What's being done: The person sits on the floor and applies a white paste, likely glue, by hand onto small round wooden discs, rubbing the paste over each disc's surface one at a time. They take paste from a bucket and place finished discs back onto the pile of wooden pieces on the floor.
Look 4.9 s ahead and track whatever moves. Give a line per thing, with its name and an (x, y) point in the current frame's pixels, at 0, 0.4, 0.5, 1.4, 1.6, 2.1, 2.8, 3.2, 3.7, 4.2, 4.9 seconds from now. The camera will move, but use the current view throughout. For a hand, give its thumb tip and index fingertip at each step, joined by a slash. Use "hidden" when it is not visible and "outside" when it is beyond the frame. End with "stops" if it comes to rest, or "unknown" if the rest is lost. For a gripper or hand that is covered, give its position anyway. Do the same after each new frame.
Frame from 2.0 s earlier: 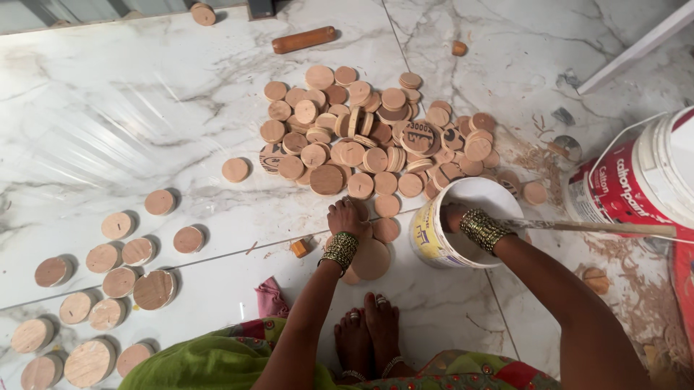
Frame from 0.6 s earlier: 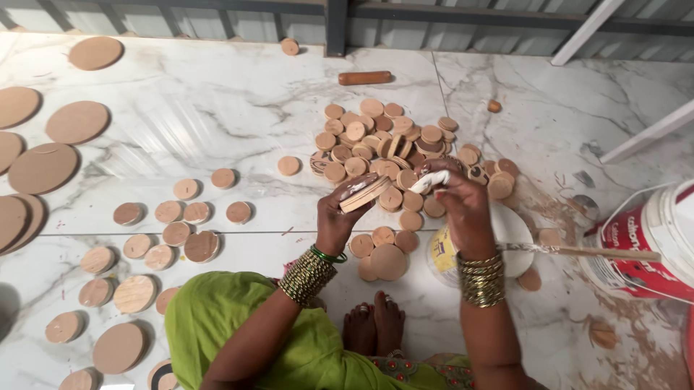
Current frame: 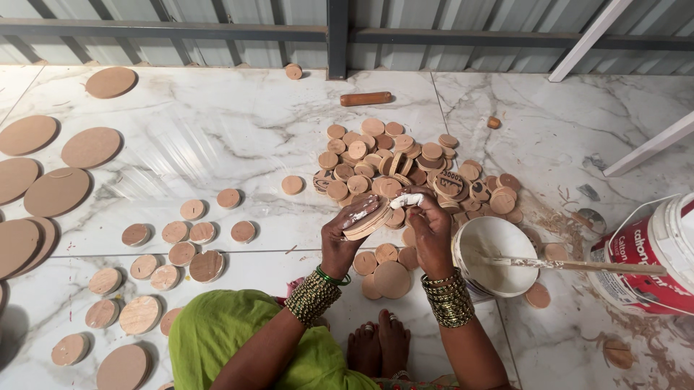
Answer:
round plywood disc: (367, 219) (360, 214) (359, 214) (359, 220) (361, 219) (363, 222) (356, 215) stops
left hand: (375, 225)/(375, 204) (366, 219)/(366, 198) (365, 218)/(365, 197) (363, 222)/(369, 205) (367, 223)/(370, 205) (366, 224)/(372, 205) (364, 220)/(362, 197) stops
right hand: (410, 216)/(399, 199) (399, 228)/(389, 197) (396, 230)/(387, 198) (419, 227)/(401, 199) (431, 224)/(413, 202) (412, 231)/(395, 200) (401, 236)/(382, 200) (388, 245)/(365, 218) (385, 245)/(362, 216) (390, 238)/(372, 201) (410, 220)/(393, 234)

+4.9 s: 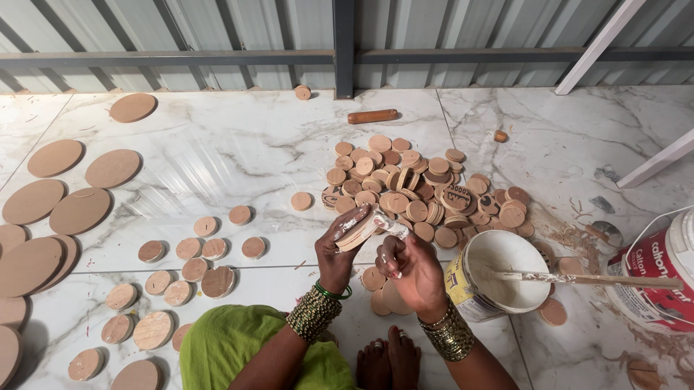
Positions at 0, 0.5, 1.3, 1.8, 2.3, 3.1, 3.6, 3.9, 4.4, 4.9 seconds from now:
left hand: (366, 235)/(363, 211) (361, 236)/(358, 211) (358, 244)/(361, 212) (356, 245)/(359, 215) (353, 242)/(356, 213) (348, 236)/(347, 209) (358, 226)/(350, 207) (364, 232)/(358, 210) (360, 234)/(357, 209) (354, 235)/(353, 209)
right hand: (414, 237)/(398, 250) (404, 239)/(386, 251) (403, 242)/(389, 203) (390, 239)/(385, 205) (390, 239)/(381, 205) (397, 244)/(373, 210) (400, 234)/(385, 208) (395, 236)/(384, 211) (389, 252)/(365, 229) (387, 256)/(367, 223)

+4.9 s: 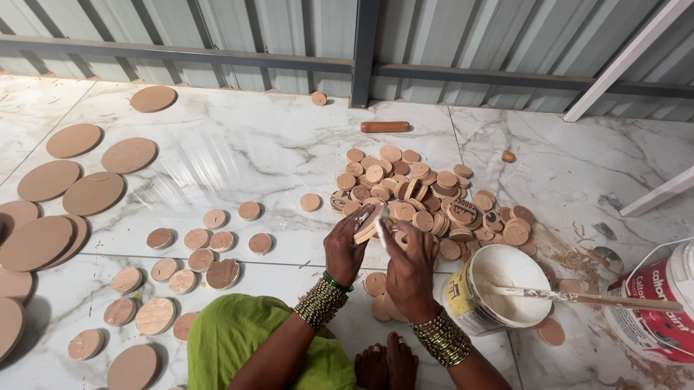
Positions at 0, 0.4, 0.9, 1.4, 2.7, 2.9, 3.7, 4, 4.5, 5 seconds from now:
round plywood disc: (371, 223) (369, 222) (379, 229) (383, 237) (385, 243) (387, 243) (377, 235) (379, 235) (373, 228) (368, 224)
left hand: (366, 234)/(368, 209) (366, 234)/(365, 209) (373, 240)/(377, 215) (372, 243)/(383, 221) (377, 250)/(383, 227) (377, 253)/(385, 229) (371, 243)/(374, 218) (368, 244)/(377, 217) (362, 237)/(368, 210) (363, 235)/(362, 207)
right hand: (399, 256)/(382, 222) (422, 242)/(400, 223) (487, 283)/(479, 267) (477, 285)/(466, 275) (493, 275)/(482, 265) (515, 248)/(505, 238) (417, 245)/(407, 235) (417, 244)/(408, 238) (405, 254)/(392, 230) (386, 269)/(371, 235)

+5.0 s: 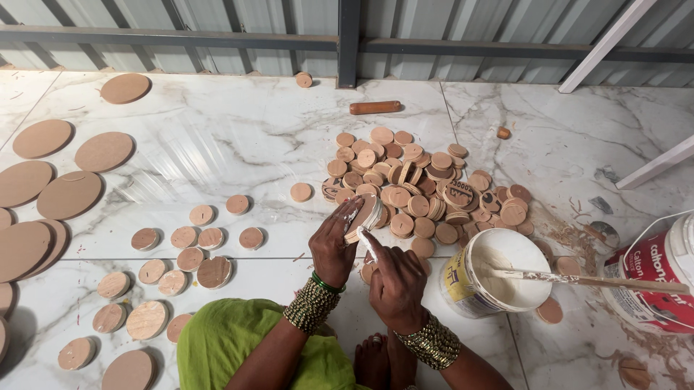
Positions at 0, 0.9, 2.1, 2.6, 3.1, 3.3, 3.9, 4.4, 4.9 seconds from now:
right hand: (385, 265)/(368, 231) (401, 247)/(395, 225) (377, 269)/(372, 227) (393, 254)/(391, 215) (384, 256)/(390, 214) (370, 269)/(375, 223) (379, 263)/(370, 221) (389, 256)/(382, 219) (383, 259)/(381, 217)

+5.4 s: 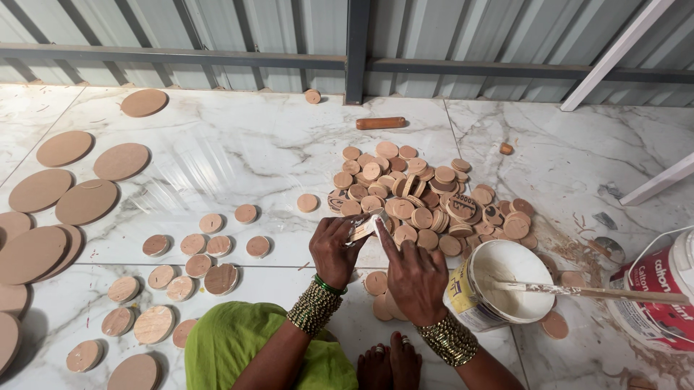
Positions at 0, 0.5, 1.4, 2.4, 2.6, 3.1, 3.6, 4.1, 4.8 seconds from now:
right hand: (401, 254)/(380, 220) (393, 262)/(375, 227) (396, 264)/(383, 224) (398, 251)/(395, 215) (390, 262)/(383, 222) (385, 261)/(376, 228) (391, 248)/(382, 220) (396, 252)/(390, 221) (415, 247)/(410, 229)

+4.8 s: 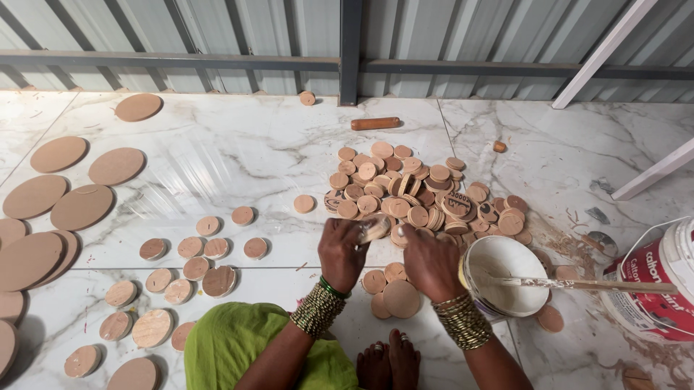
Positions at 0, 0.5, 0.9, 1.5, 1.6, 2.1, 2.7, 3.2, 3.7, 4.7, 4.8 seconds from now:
round plywood disc: (373, 229) (364, 228) (366, 228) (360, 227) (362, 229) (358, 235) (363, 227) (370, 236) stops
left hand: (366, 240)/(370, 219) (363, 236)/(358, 218) (366, 237)/(361, 217) (363, 235)/(354, 218) (364, 237)/(356, 220) (359, 241)/(353, 224) (363, 235)/(360, 223) (374, 242)/(364, 226) (370, 239)/(363, 223) stops
right hand: (410, 243)/(405, 227) (386, 257)/(380, 218) (393, 258)/(378, 222) (489, 243)/(485, 233) (493, 264)/(487, 253) (474, 282)/(471, 276) (481, 271)/(481, 271) (457, 242)/(445, 237) (409, 245)/(402, 234) (381, 267)/(376, 231) (379, 270)/(372, 235)

